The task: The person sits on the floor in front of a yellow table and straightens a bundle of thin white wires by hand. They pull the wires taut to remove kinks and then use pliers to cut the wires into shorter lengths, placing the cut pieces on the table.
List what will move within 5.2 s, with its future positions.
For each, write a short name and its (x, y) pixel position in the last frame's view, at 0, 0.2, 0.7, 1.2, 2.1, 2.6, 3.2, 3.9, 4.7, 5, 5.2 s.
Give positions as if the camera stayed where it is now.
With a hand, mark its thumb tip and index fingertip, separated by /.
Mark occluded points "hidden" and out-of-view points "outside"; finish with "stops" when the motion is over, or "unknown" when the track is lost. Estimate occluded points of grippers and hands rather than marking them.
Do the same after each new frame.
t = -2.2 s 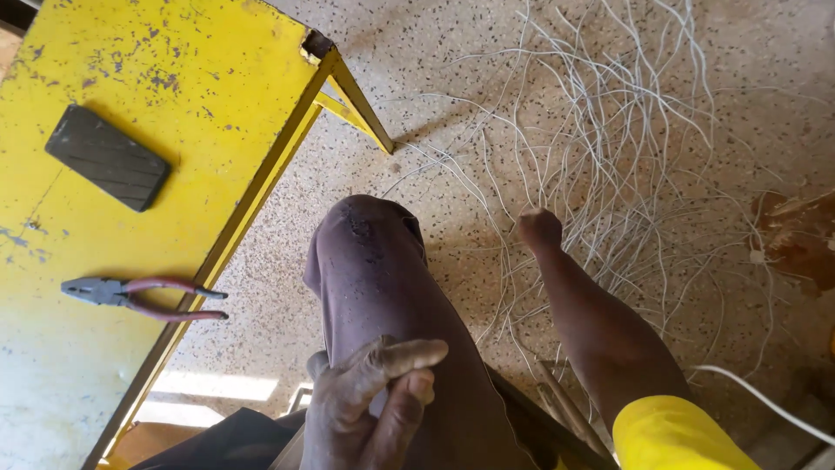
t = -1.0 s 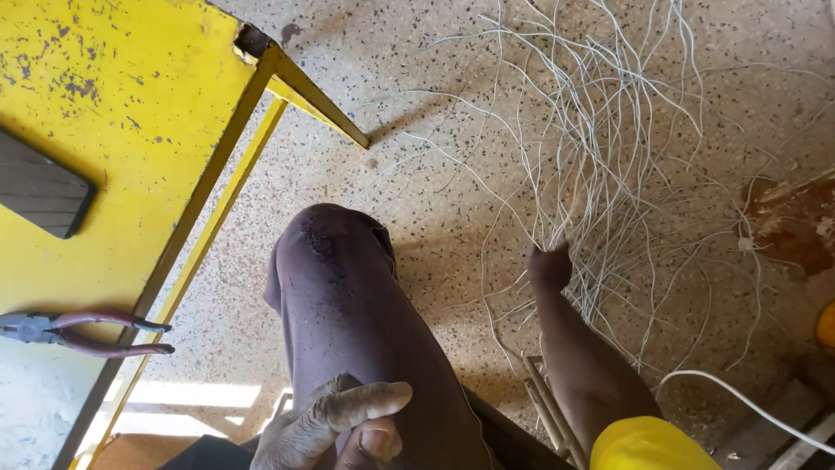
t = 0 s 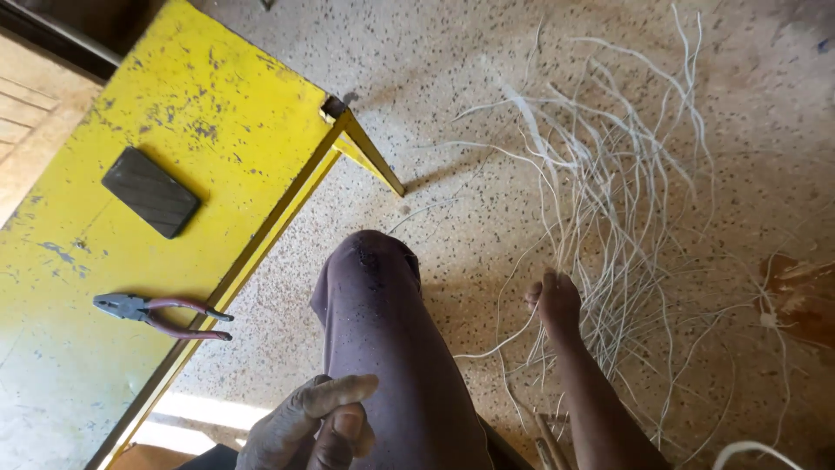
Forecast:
bunch of bent white wires: (553, 281) (560, 273) (442, 274) outside outside (56, 372) (109, 375) (158, 328) (118, 360) (109, 340) (105, 365)
left hand: (347, 416)/(372, 386) (293, 468)/(325, 425) outside outside/(132, 453) outside (174, 440)/(187, 416) (16, 415)/(76, 376) (33, 253)/(23, 256) (68, 389)/(109, 372) (189, 446)/(220, 442) (206, 431)/(224, 454)
right hand: (549, 272)/(537, 286) (551, 256)/(528, 282) (401, 261)/(392, 265) outside outside outside (119, 417)/(150, 426) (139, 415)/(164, 378) (123, 413)/(152, 405) (93, 383)/(98, 370) (53, 429)/(103, 378)

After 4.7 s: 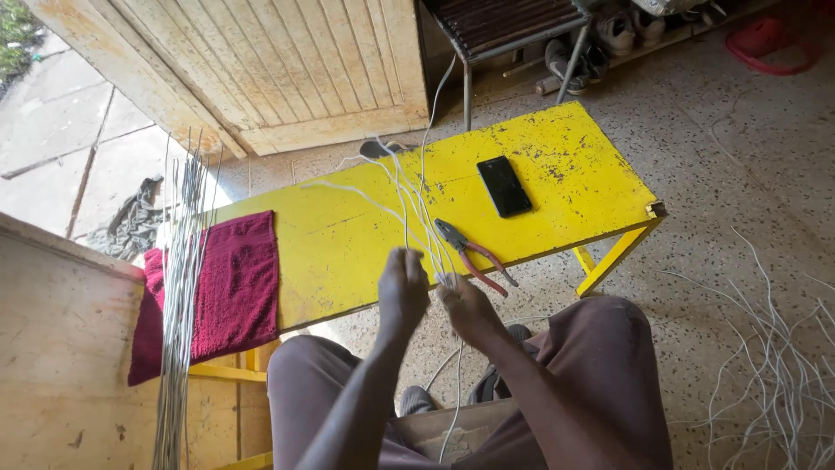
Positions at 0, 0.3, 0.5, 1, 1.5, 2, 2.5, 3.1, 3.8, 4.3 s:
bunch of bent white wires: (440, 261) (458, 247) (449, 259) (555, 181) (611, 128) (591, 191) (595, 196) (589, 189) stops
single white wire: hidden hidden hidden hidden hidden hidden (540, 164) (532, 172) (478, 161) (457, 157)
left hand: (421, 257)/(428, 264) (461, 340)/(466, 354) (470, 339)/(471, 362) (483, 338)/(472, 306) (475, 334)/(479, 322) (471, 327)/(477, 320) (460, 324)/(465, 315) (458, 318)/(466, 311) (446, 265)/(457, 258) (443, 244)/(459, 236)
right hand: (443, 291)/(441, 300) (452, 263)/(444, 258) (437, 270)/(436, 265) (547, 178)/(532, 178) (603, 125)/(608, 141) (603, 226)/(607, 214) (587, 235)/(609, 221) (508, 191)/(529, 190) (471, 177)/(460, 174) (455, 152)/(442, 155)

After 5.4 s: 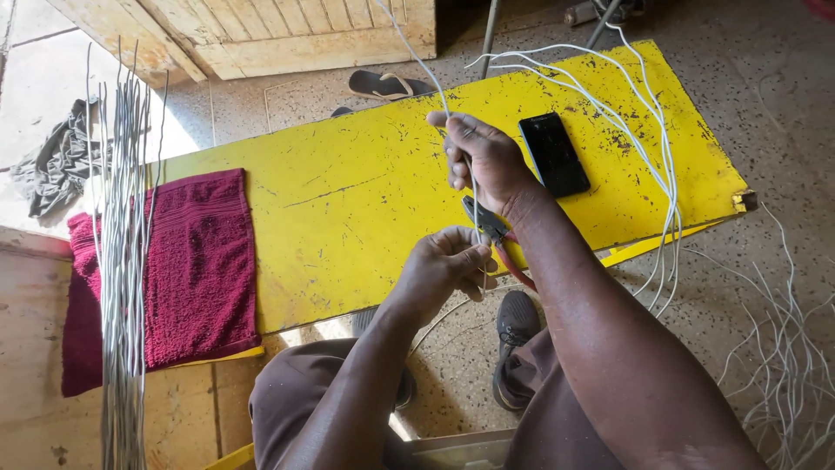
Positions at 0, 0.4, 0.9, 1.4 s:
single white wire: (449, 117) (420, 141) (421, 138) (434, 131)
left hand: (488, 248)/(486, 250) (470, 245)/(466, 248) (466, 245)/(464, 244) (456, 241)/(472, 248)
right hand: (451, 119)/(431, 119) (424, 152)/(413, 146) (427, 152)/(415, 143) (435, 141)/(427, 141)

